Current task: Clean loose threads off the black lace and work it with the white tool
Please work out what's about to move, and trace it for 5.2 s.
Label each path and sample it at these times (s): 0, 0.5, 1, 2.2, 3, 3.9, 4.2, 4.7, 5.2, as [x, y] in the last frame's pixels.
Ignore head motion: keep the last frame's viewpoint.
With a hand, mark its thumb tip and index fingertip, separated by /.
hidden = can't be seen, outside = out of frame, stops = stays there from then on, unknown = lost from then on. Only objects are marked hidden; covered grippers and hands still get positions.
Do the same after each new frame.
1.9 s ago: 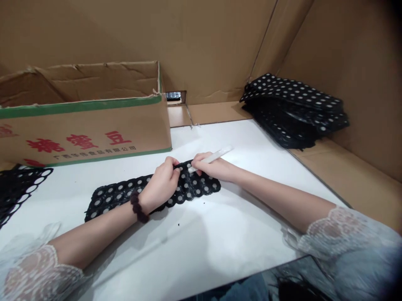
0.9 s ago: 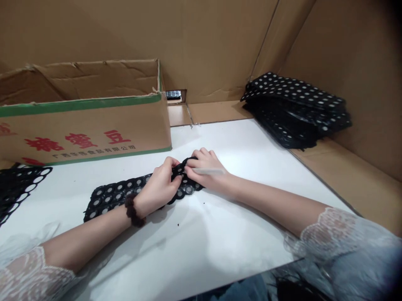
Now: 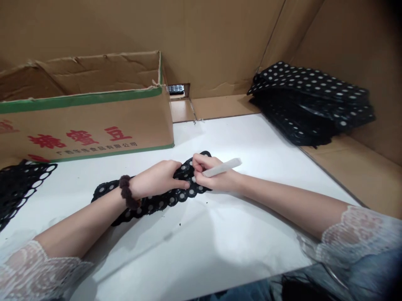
black dotted lace strip: [157, 201] [160, 208] [157, 201] [153, 197] [150, 201] [159, 192] stops
slim white tool: [218, 170] [215, 187] [209, 163] [205, 162] [218, 154] [217, 159] [213, 162] [215, 154] [217, 153]
left hand: [191, 184]/[178, 180] [190, 183]/[188, 187] [186, 178]/[177, 180] [186, 187]/[173, 188] [183, 183]/[174, 178] [185, 161]/[183, 156] [185, 161]/[185, 158] stops
right hand: [199, 175]/[204, 170] [193, 181]/[197, 179] [195, 173]/[198, 172] [195, 169]/[201, 167] [203, 156]/[210, 157] [200, 158]/[204, 157] [197, 160]/[201, 160] [197, 156]/[201, 156] [203, 158]/[208, 157]

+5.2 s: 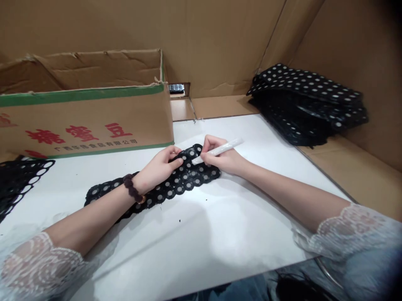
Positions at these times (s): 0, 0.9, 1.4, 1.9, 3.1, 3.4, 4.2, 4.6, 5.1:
slim white tool: [217, 151] [210, 171] [221, 156] [221, 158] [218, 158] [219, 157] [213, 173] [221, 155] [225, 150]
left hand: [186, 160]/[184, 158] [190, 166]/[188, 166] [193, 170]/[187, 164] [194, 173]/[186, 173] [191, 170]/[187, 168] [190, 176]/[183, 177] [191, 172]/[185, 174] [189, 171]/[189, 171] [187, 179]/[187, 158]
right hand: [204, 156]/[209, 155] [198, 161]/[202, 165] [206, 164]/[210, 162] [206, 165]/[211, 164] [202, 164]/[207, 164] [202, 163]/[208, 164] [196, 166]/[199, 168] [202, 160]/[210, 162] [205, 152]/[212, 157]

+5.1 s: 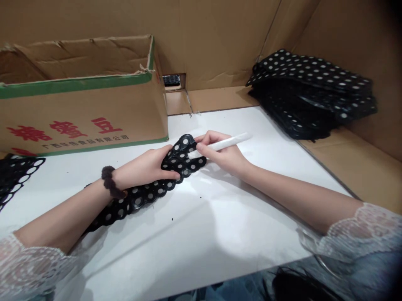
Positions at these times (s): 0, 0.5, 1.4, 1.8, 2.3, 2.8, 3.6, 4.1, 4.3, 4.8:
slim white tool: [219, 145] [222, 154] [220, 152] [211, 163] [222, 152] [226, 149] [224, 145] [223, 153] [221, 160] [207, 176]
left hand: [180, 176]/[181, 154] [178, 155]/[178, 157] [184, 154]/[182, 153] [186, 156]/[186, 156] [185, 153]/[184, 157] [187, 162]/[188, 160] [183, 157]/[187, 152] [188, 168]/[186, 164] [186, 166]/[185, 165] [182, 167]/[184, 167]
right hand: [198, 147]/[205, 153] [197, 151]/[204, 153] [195, 150]/[203, 154] [190, 157]/[192, 159] [199, 146]/[208, 155] [201, 147]/[211, 156] [198, 147]/[207, 154] [199, 151]/[210, 159] [197, 157]/[208, 162] [188, 163]/[193, 166]

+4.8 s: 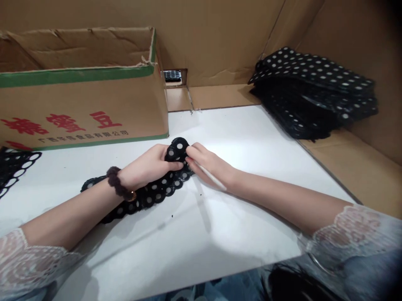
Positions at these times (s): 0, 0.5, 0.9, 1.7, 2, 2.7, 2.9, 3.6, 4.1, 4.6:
black dotted lace strip: [148, 190] [145, 184] [146, 184] [145, 190] [147, 181] [153, 187] stops
slim white tool: [208, 174] [217, 156] [218, 156] [209, 167] [220, 153] [230, 151] [229, 151] [224, 160] [230, 151] [228, 152]
left hand: [183, 164]/[185, 164] [180, 162]/[184, 160] [183, 166]/[177, 166] [187, 165]/[181, 168] [183, 153]/[179, 149] [187, 149]/[186, 149] [188, 149]/[185, 147] [189, 153]/[186, 151] [191, 156]/[186, 154] [190, 156]/[186, 160]
right hand: [189, 160]/[194, 164] [193, 158]/[203, 162] [193, 158]/[202, 162] [191, 158]/[197, 162] [196, 157]/[207, 164] [202, 144]/[207, 152] [201, 144]/[206, 152] [196, 149]/[203, 155] [201, 148]/[210, 155] [198, 151]/[208, 157]

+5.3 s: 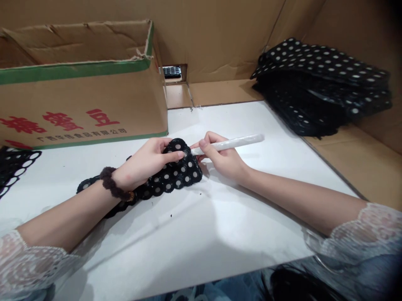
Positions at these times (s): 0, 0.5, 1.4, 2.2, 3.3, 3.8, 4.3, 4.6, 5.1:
black dotted lace strip: [148, 186] [150, 194] [139, 180] [122, 163] [127, 160] [129, 160] [129, 163] [128, 163] [128, 166]
slim white tool: [227, 145] [212, 174] [225, 150] [216, 169] [228, 146] [224, 151] [218, 154] [229, 146] [231, 148]
left hand: [188, 153]/[185, 157] [188, 157]/[189, 160] [136, 169]/[137, 161] [189, 154]/[187, 154] [195, 162]/[190, 158] [195, 160]/[192, 159] [194, 157]/[190, 161] [195, 159]/[192, 159] [190, 155]/[187, 154]
right hand: [201, 142]/[207, 154] [187, 157]/[195, 158] [199, 143]/[209, 151] [191, 157]/[200, 157] [201, 147]/[210, 156] [199, 153]/[205, 157] [197, 146]/[205, 152] [205, 147]/[217, 158] [203, 150]/[212, 159]

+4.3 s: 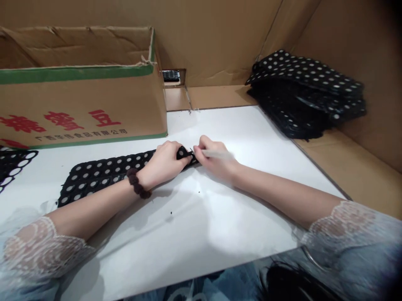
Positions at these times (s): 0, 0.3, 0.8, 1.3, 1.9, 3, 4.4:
slim white tool: [215, 154] [226, 147] [228, 149] [229, 151] [230, 152] [245, 145] [215, 137]
left hand: [193, 157]/[189, 161] [194, 159]/[191, 159] [189, 155]/[186, 154] [191, 162]/[186, 162] [189, 160]/[186, 163] [194, 157]/[186, 160] [194, 161]/[187, 170]
right hand: [196, 147]/[203, 152] [203, 147]/[214, 158] [202, 150]/[210, 158] [202, 151]/[208, 160] [203, 150]/[209, 158] [215, 133]/[216, 139] [197, 163]/[202, 166]

